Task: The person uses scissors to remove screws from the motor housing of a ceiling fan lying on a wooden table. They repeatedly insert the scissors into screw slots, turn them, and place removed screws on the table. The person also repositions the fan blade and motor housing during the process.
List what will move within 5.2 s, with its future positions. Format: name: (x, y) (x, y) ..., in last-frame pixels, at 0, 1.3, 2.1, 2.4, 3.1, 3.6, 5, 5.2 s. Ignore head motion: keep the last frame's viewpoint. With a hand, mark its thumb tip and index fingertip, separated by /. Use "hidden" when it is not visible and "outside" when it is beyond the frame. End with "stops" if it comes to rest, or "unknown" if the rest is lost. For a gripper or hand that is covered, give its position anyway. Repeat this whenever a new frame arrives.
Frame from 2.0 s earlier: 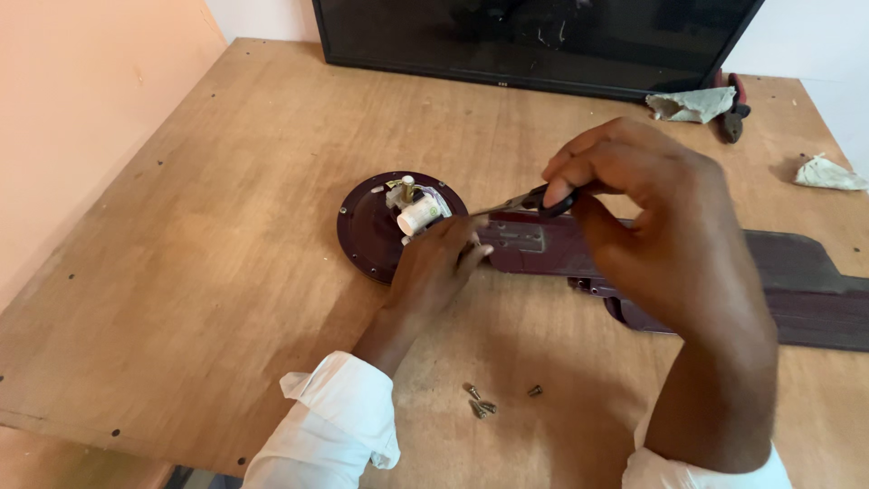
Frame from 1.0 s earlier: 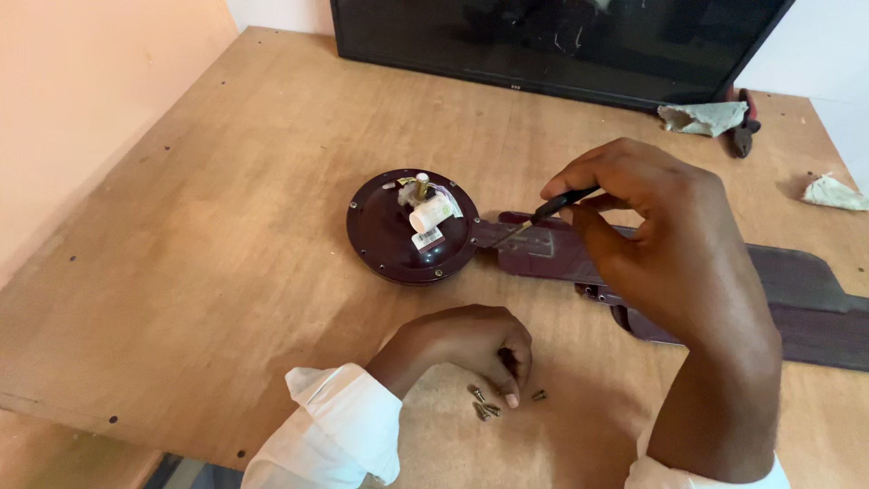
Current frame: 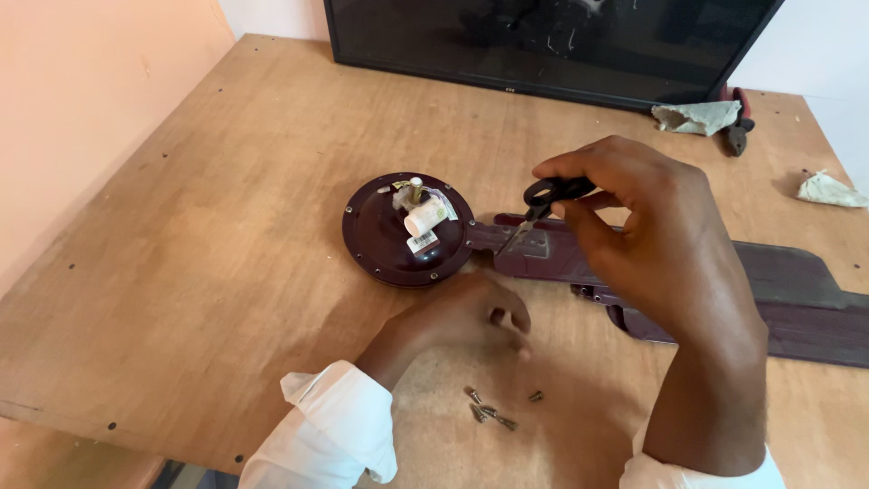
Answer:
black-handled scissors: (538, 211) (549, 200) (550, 201) (550, 201) (553, 197) (548, 192) (496, 185) (496, 186)
left hand: (522, 359)/(514, 334) (441, 229)/(433, 170) (386, 182)/(382, 172) (398, 188)/(393, 183) (429, 199)/(443, 224) (463, 223)/(478, 193) stops
right hand: (574, 201)/(546, 166) (563, 184)/(558, 148) (568, 186)/(560, 149) (568, 186)/(560, 149) (572, 185)/(565, 145) (565, 177)/(564, 136) (515, 163)/(510, 145) (514, 164)/(504, 145)

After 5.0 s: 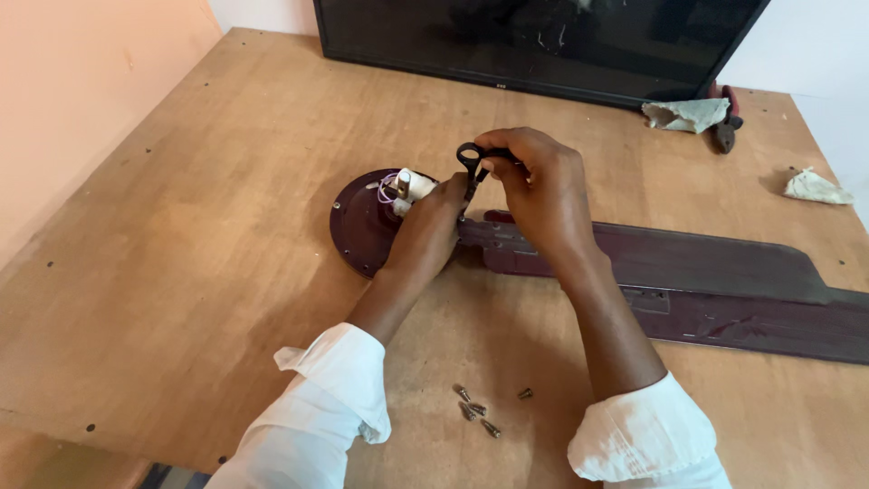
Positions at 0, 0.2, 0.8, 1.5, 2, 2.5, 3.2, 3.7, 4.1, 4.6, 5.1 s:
left hand: (449, 210)/(461, 192) (450, 216)/(463, 193) (447, 216)/(459, 190) (447, 221)/(463, 186) (444, 221)/(464, 185) (443, 223)/(463, 185) (444, 221)/(466, 181) (440, 226)/(468, 184) (442, 228)/(468, 183) (444, 223)/(464, 187) (445, 219)/(464, 193)
right hand: (492, 157)/(486, 140) (491, 158)/(481, 139) (492, 158)/(475, 141) (494, 161)/(470, 137) (488, 154)/(475, 140) (488, 154)/(481, 141) (490, 154)/(471, 133) (496, 154)/(480, 132) (495, 153)/(477, 133) (498, 154)/(473, 137) (510, 160)/(482, 155)

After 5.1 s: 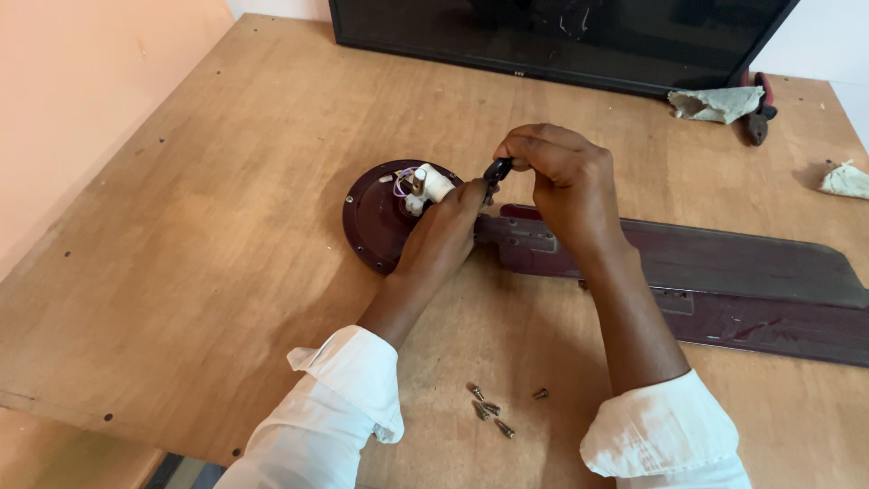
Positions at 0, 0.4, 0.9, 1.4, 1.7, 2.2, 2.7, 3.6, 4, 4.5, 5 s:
black-handled scissors: (496, 174) (497, 174) (479, 170) (493, 158) (503, 154) (502, 162) (501, 164) (494, 167) (493, 172) (497, 159) (496, 159)
left hand: (463, 213)/(484, 187) (470, 208)/(487, 183) (463, 221)/(484, 186) (459, 213)/(484, 178) (463, 217)/(489, 179) (464, 214)/(487, 186) (465, 212)/(486, 187) (466, 220)/(486, 182) (483, 212)/(489, 186) stops
right hand: (535, 154)/(506, 148) (531, 166)/(497, 154) (521, 170)/(475, 150) (512, 148)/(493, 129) (489, 157)/(505, 128) (494, 148)/(507, 129) (493, 146)/(505, 127) (524, 155)/(493, 141) (504, 159)/(491, 139) (476, 171)/(488, 135) (507, 162)/(491, 132)

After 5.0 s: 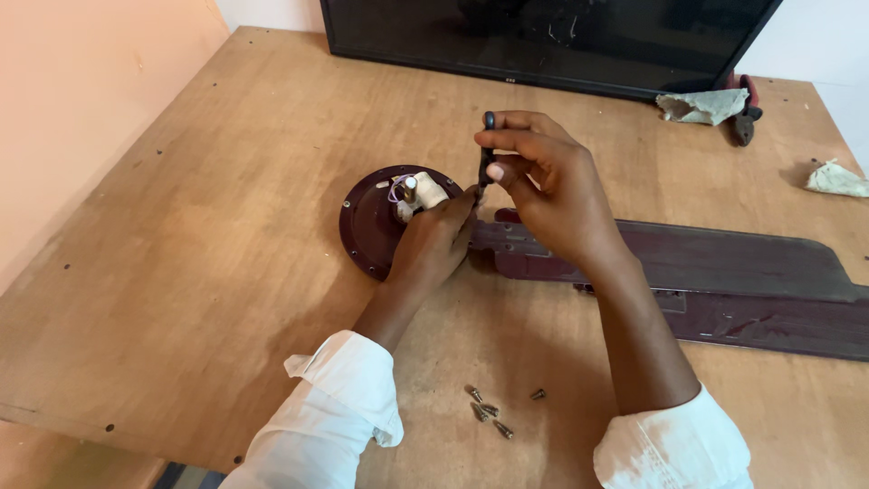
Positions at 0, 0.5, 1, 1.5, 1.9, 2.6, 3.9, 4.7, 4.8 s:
black-handled scissors: (485, 166) (484, 169) (485, 168) (485, 167) (482, 167) (487, 167) (481, 170) (493, 184) (495, 184)
left hand: (471, 217)/(479, 185) (464, 220)/(476, 187) (464, 220)/(475, 187) (466, 222)/(475, 186) (471, 219)/(475, 191) (469, 219)/(478, 196) (454, 234)/(470, 179) stops
right hand: (495, 168)/(479, 140) (492, 164)/(496, 126) (494, 159)/(500, 126) (497, 156)/(502, 124) (487, 165)/(493, 129) (497, 151)/(492, 112) (499, 147)/(501, 125) (499, 149)/(503, 134) (509, 140)/(502, 123)

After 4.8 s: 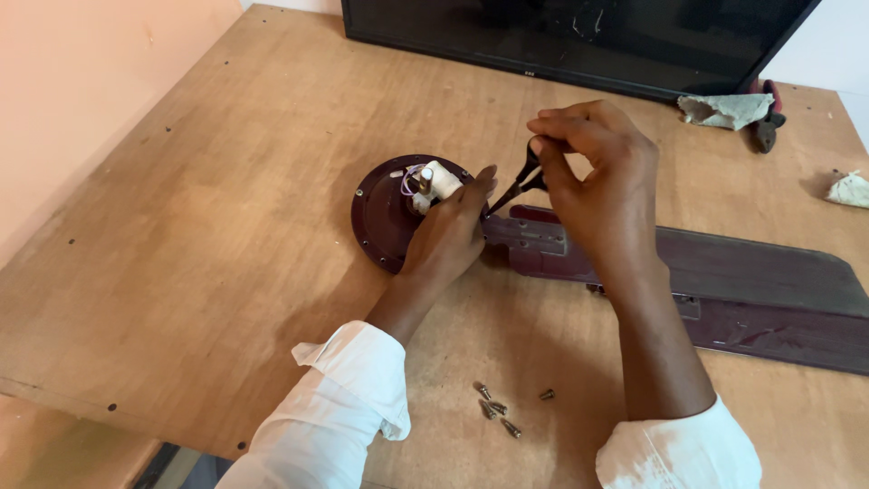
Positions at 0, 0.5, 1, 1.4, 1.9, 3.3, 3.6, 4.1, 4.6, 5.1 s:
black-handled scissors: (523, 178) (518, 165) (502, 169) (513, 169) (514, 180) (501, 167) (509, 177) (517, 174) (507, 168) (508, 167)
right hand: (541, 133)/(535, 115) (540, 146)/(518, 126) (525, 144)/(517, 128) (523, 142)/(520, 129) (523, 152)/(531, 124) (547, 139)/(524, 125) (519, 141)/(521, 127) (544, 145)/(529, 120) (538, 141)/(532, 126) (526, 140)/(524, 125)

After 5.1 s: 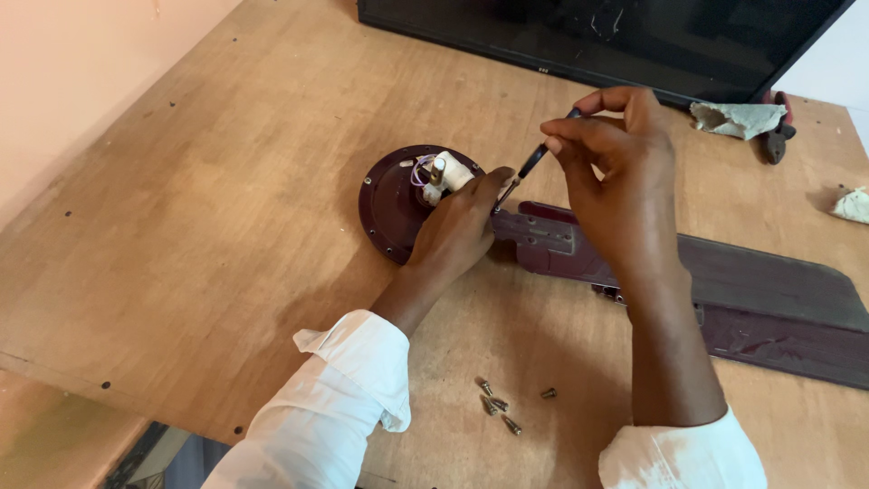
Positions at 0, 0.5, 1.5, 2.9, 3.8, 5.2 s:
right hand: (552, 136)/(552, 122) (569, 151)/(557, 123) (561, 146)/(547, 130) (546, 146)/(553, 133) (554, 131)/(562, 121) (546, 153)/(546, 135)

